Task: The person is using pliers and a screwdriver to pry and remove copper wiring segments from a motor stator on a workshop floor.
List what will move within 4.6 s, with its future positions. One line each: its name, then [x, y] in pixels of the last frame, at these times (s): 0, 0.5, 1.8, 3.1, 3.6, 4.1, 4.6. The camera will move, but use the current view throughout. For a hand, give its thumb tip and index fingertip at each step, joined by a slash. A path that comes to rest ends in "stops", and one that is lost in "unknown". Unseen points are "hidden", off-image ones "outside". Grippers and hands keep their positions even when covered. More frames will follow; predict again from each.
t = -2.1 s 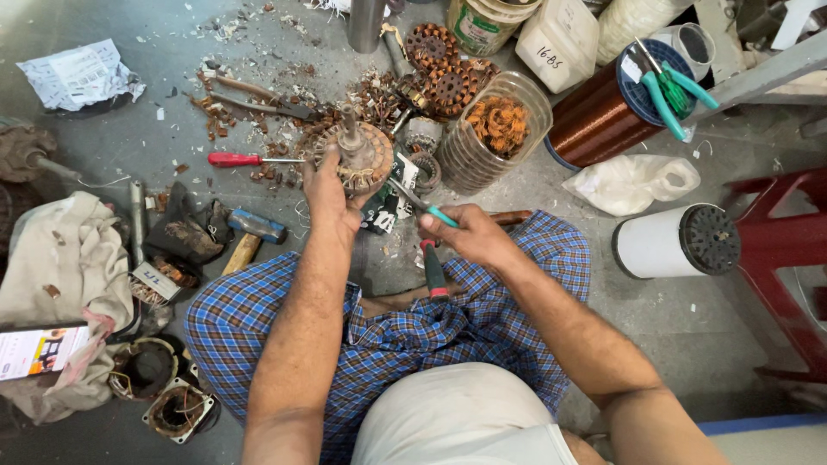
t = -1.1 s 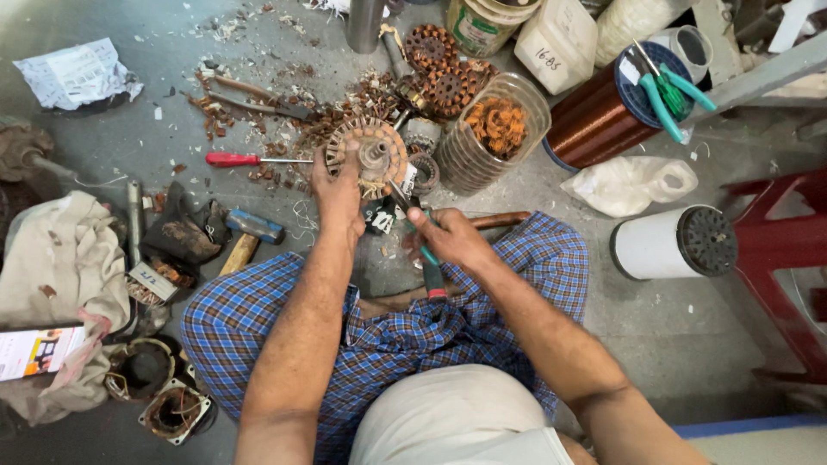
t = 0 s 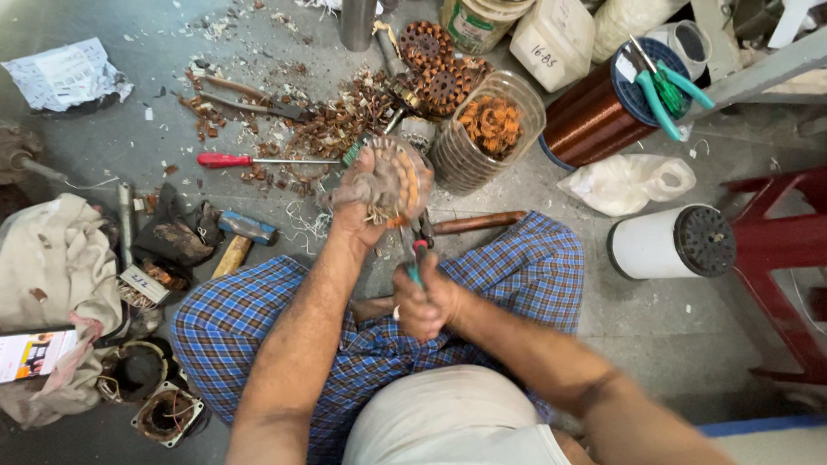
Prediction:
round motor stator with shaft: [385, 181] [367, 165] [358, 160] [375, 160] [371, 164] [369, 161] [381, 160]
teal-handled long-nose pliers: [412, 262] [412, 235] [416, 195] [560, 131] [449, 192] [435, 207] [421, 225]
left hand: [364, 154]/[373, 153] [342, 141]/[336, 150] [340, 149]/[317, 155] [355, 152]/[358, 154] [352, 153]/[330, 160] [355, 150]/[326, 159] [356, 151]/[344, 156]
right hand: [422, 256]/[417, 294] [414, 214]/[409, 245] [402, 223]/[435, 209] [571, 150]/[570, 134] [468, 212]/[462, 201] [437, 220]/[442, 232] [436, 211]/[420, 240]

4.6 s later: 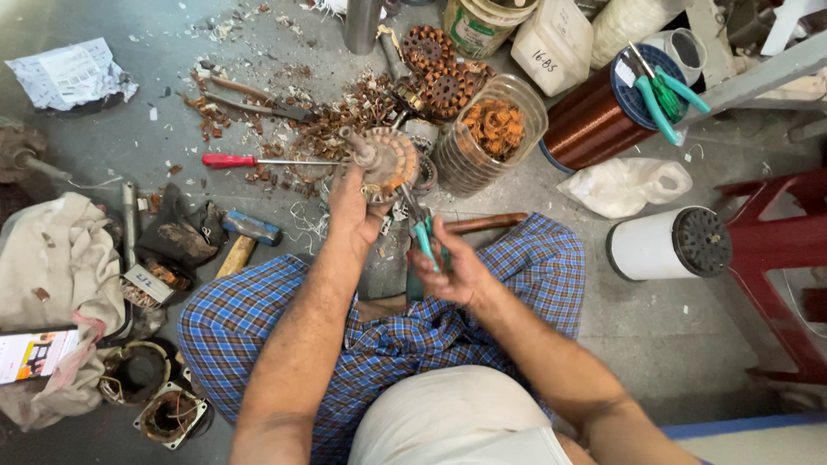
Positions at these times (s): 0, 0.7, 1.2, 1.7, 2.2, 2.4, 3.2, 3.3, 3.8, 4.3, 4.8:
round motor stator with shaft: [381, 163] [368, 166] [368, 163] [367, 165] [370, 166] [371, 167] [365, 166] [367, 163] [371, 169] [391, 163] [363, 161]
teal-handled long-nose pliers: [421, 227] [428, 193] [455, 199] [557, 147] [439, 211] [437, 212] [443, 217] [447, 197] [426, 204] [461, 223] [549, 138]
copper coil segment: hidden hidden hidden hidden hidden hidden [381, 181] [386, 178] [409, 183] [436, 189] [507, 118]
left hand: [356, 154]/[344, 158] [351, 155]/[325, 160] [359, 157]/[325, 157] [343, 147]/[359, 147] [348, 145]/[329, 159] [350, 146]/[330, 157] [348, 155]/[327, 166] [351, 152]/[331, 157] [363, 163]/[328, 160] [386, 157]/[367, 130] [349, 150]/[319, 161]
right hand: [436, 213]/[419, 243] [425, 218]/[440, 193] [471, 192]/[458, 215] [559, 176]/[563, 159] [445, 225]/[448, 230] [442, 225]/[450, 237] [441, 235]/[441, 222] [442, 228]/[450, 203] [420, 222]/[444, 224] [482, 210]/[462, 234] [562, 161]/[562, 143]

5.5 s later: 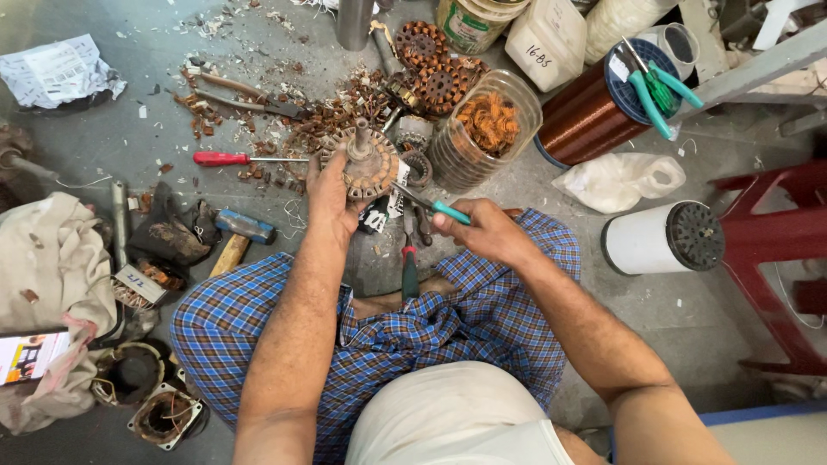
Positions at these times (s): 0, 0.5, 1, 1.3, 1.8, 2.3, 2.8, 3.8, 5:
round motor stator with shaft: [360, 163] [370, 165] [368, 164] [372, 162] [374, 166] [376, 159] [377, 154] [378, 161] [363, 157]
teal-handled long-nose pliers: [433, 205] [430, 209] [442, 222] [434, 192] [452, 209] [561, 136] [461, 187] [434, 202] [519, 172]
copper coil segment: hidden hidden [383, 182] [391, 178] [450, 158] hidden hidden hidden hidden
left hand: [343, 149]/[316, 159] [356, 157]/[322, 153] [353, 149]/[331, 154] [357, 150]/[330, 159] [370, 154]/[336, 149] [367, 142]/[349, 143] [380, 160]/[355, 138] [389, 175]/[357, 140] [366, 156]/[339, 135]
right hand: [436, 222]/[440, 230] [429, 219]/[436, 238] [438, 240]/[425, 238] [434, 221]/[447, 196] [468, 198]/[452, 224] [569, 164]/[573, 139] [487, 202]/[476, 185] [427, 214]/[441, 228] [511, 191]/[510, 185]

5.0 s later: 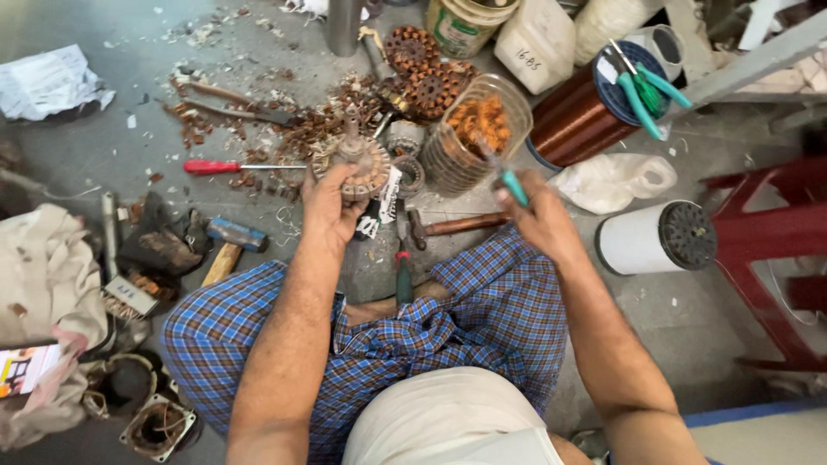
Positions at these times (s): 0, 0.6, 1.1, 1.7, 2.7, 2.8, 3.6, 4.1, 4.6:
round motor stator with shaft: [351, 165] [358, 164] [363, 163] [369, 169] [394, 175] [385, 172] [357, 174] [354, 169] [373, 193]
teal-handled long-nose pliers: [507, 177] [429, 213] [415, 234] [420, 231] [434, 267] [425, 256] [528, 148] [542, 172] [447, 221]
copper coil segment: hidden hidden hidden hidden [414, 225] [405, 217] [490, 126] hidden hidden
left hand: [353, 165]/[326, 144] [364, 178]/[316, 155] [368, 177]/[338, 141] [380, 176]/[347, 136] [389, 203]/[379, 152] [380, 194]/[356, 141] [315, 152]/[341, 155] [313, 149]/[317, 159] [341, 148]/[356, 161]
right hand: [500, 196]/[498, 190] [429, 224]/[430, 234] [432, 221]/[421, 249] [423, 232]/[420, 255] [448, 257]/[435, 298] [435, 249]/[428, 284] [538, 170]/[541, 156] [552, 205]/[546, 171] [457, 237]/[439, 233]

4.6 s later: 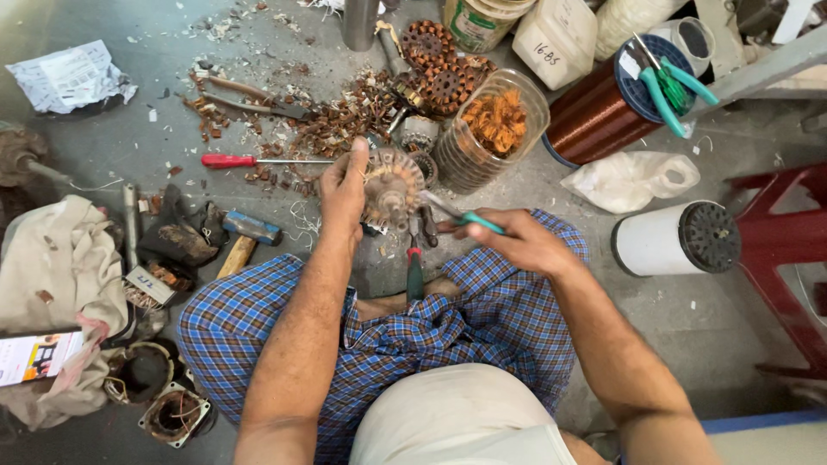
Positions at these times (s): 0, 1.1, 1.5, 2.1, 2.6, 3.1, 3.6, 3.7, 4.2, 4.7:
round motor stator with shaft: [389, 187] [397, 216] [394, 214] [396, 219] [394, 229] [382, 201] [389, 194] [389, 188] [374, 200] [333, 160]
teal-handled long-nose pliers: [463, 217] [442, 207] [454, 201] [448, 213] [446, 220] [467, 216] [472, 211] stops
small green and white box: [384, 156] [384, 156] [384, 156] [384, 156] [384, 156] [384, 156] [384, 156] [384, 156] [379, 183] [376, 205]
left hand: [359, 142]/[374, 154] [373, 149]/[379, 189] [359, 145]/[378, 187] [388, 155]/[382, 197] [389, 155]/[395, 196] [354, 142]/[358, 160] [360, 159]/[358, 162] [362, 160]/[366, 164] [356, 218]/[340, 177] [317, 172]/[302, 171]
right hand: [473, 234]/[454, 230] [447, 232]/[470, 215] [453, 226]/[461, 211] [445, 233]/[466, 221] [453, 236]/[471, 224] [457, 234]/[457, 227] [397, 237]/[419, 184] [398, 214]/[406, 179] [397, 209]/[388, 189] [359, 207]/[360, 166]

